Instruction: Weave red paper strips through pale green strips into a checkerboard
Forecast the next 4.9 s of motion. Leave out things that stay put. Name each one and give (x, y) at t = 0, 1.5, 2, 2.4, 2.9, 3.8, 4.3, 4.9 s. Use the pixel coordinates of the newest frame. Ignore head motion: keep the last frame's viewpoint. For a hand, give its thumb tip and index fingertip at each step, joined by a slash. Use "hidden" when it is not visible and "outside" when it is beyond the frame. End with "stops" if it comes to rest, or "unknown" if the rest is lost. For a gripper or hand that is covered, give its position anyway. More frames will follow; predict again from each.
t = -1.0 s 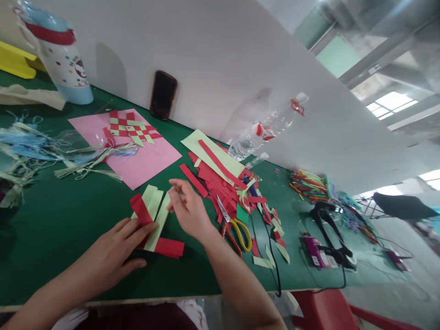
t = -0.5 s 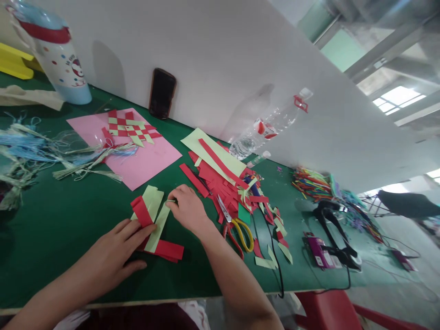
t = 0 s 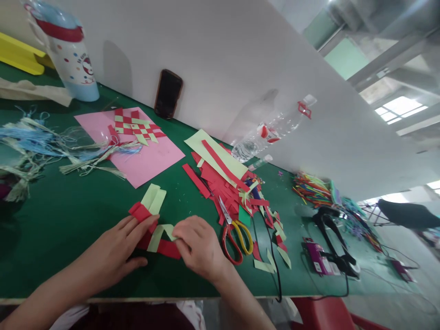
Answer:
red paper strip: (142, 214) (157, 222) (163, 231) (162, 231) (163, 230) (152, 228) stops
pale green paper strip: (162, 230) (166, 224) (164, 217) (164, 217) (164, 217) (164, 217) (160, 220) (160, 220)
left hand: (143, 250)/(159, 219) (147, 230)/(155, 224) (147, 242)/(155, 235) (149, 244)/(156, 229) (146, 243)/(151, 235) (145, 274)/(152, 249) (135, 265)/(154, 249) (140, 267)/(154, 249)
right hand: (178, 235)/(171, 239) (177, 226)/(177, 206) (189, 202)/(183, 192) (167, 246)/(167, 229) (170, 244)/(169, 230) (167, 242)/(163, 234) (156, 226)/(150, 214) (164, 221)/(154, 214)

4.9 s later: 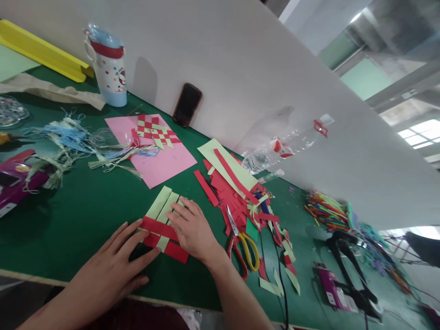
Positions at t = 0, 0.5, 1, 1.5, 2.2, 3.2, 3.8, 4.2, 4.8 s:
red paper strip: (159, 228) (163, 229) (167, 231) (168, 231) (167, 230) (155, 213) (162, 214) (168, 214) (174, 232)
pale green paper strip: (169, 223) (173, 220) (173, 220) (173, 220) (173, 220) (170, 227) (171, 226) (171, 226) (173, 239)
left hand: (146, 266)/(161, 251) (146, 267)/(161, 251) (154, 236)/(159, 229) (154, 235)/(160, 227) (154, 234)/(158, 225) (156, 226)/(153, 230) (155, 225)/(155, 227) (154, 226)/(158, 224) (159, 235)/(164, 233)
right hand: (173, 223)/(165, 216) (179, 240)/(175, 230) (179, 239)/(176, 231) (179, 239)/(178, 231) (184, 234)/(177, 227) (174, 208)/(175, 193) (175, 214)/(177, 200) (182, 220)/(176, 223) (178, 247)/(170, 251)

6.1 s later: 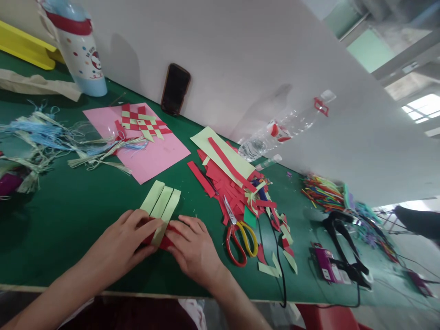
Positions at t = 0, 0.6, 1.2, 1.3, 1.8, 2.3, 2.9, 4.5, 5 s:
red paper strip: (169, 226) (159, 228) (152, 224) (152, 224) (153, 224) (160, 228) (161, 223) (167, 209) (165, 207)
pale green paper strip: (166, 217) (166, 217) (166, 217) (166, 217) (161, 225) (159, 252) (168, 237) (145, 224) (143, 236)
left hand: (152, 240)/(162, 226) (151, 253)/(162, 244) (178, 288)/(189, 248) (178, 289)/(190, 250) (146, 224)/(151, 218) (143, 223)/(153, 223) (145, 222)/(148, 226) (143, 217)/(146, 222) (136, 223)/(147, 222)
right hand: (167, 246)/(164, 233) (178, 242)/(172, 231) (153, 214)/(149, 197) (153, 214)/(149, 197) (160, 212)/(158, 193) (167, 246)/(165, 243) (179, 221)/(177, 233) (171, 204)/(165, 205) (162, 248)/(161, 258)

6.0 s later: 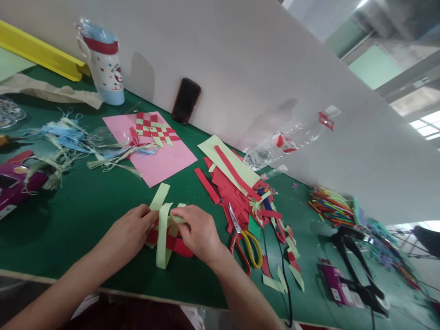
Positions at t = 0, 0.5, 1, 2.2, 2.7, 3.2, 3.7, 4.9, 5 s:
red paper strip: (172, 227) (171, 228) (169, 225) (164, 232) (167, 228) stops
pale green paper strip: (162, 235) (163, 236) (162, 231) (172, 237) (173, 237) (174, 230) (175, 219) stops
left hand: (149, 221)/(155, 227) (146, 222)/(157, 224) (152, 236)/(159, 218) (150, 238)/(156, 229) (154, 238)/(160, 229) (154, 240)/(159, 227) (153, 238)/(158, 224) stops
right hand: (180, 218)/(168, 214) (182, 229)/(168, 230) (167, 204)/(164, 193) (157, 252)/(163, 222) (179, 228)/(174, 213) (163, 265)/(175, 221) (164, 250)/(181, 212) (168, 245)/(170, 227) (168, 245)/(171, 226)

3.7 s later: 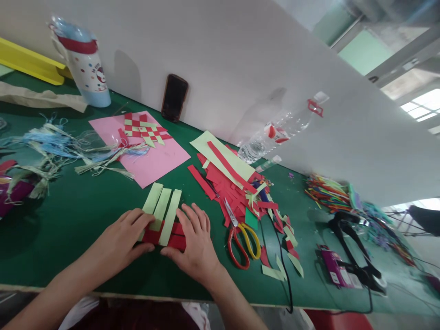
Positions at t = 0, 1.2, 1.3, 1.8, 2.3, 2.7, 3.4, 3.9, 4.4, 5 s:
red paper strip: (164, 226) (161, 226) (160, 226) (170, 227) (170, 227) (170, 227) (173, 231) (160, 239) (156, 240) (153, 234)
pale green paper strip: (170, 217) (169, 217) (168, 217) (168, 216) (174, 216) (170, 243) (162, 253) (179, 240) (178, 219) (172, 218)
left hand: (150, 238)/(154, 224) (148, 237)/(153, 222) (148, 236)/(153, 223) (152, 237)/(155, 227) (153, 231)/(157, 229) (149, 227)/(160, 233) (162, 225)/(166, 228) (158, 226)/(158, 232) (157, 226)/(158, 231) (153, 224)/(155, 229)
right hand: (160, 248)/(175, 210) (164, 244)/(165, 226) (164, 244)/(166, 225) (181, 220)/(181, 201) (172, 238)/(164, 228) (164, 271)/(159, 253) (162, 272)/(160, 260) (170, 268)/(163, 250) (180, 239)/(172, 227) (172, 236)/(168, 221)

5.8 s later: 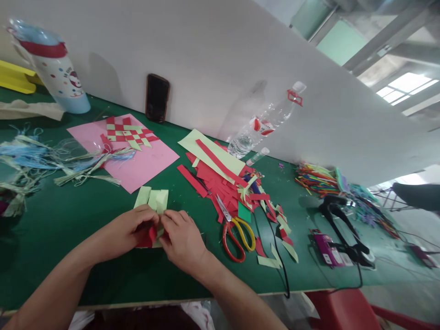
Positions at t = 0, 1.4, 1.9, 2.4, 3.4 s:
red paper strip: (147, 234) (149, 241) (151, 248) (147, 250) (151, 230)
pale green paper strip: (161, 211) (156, 224) (151, 231) (152, 233) (168, 219)
red paper strip: hidden hidden (173, 225) (170, 215) hidden
right hand: (161, 235)/(157, 220) (168, 248)/(162, 220) (175, 225)/(176, 219) (172, 210)/(169, 207) (172, 209)/(163, 206)

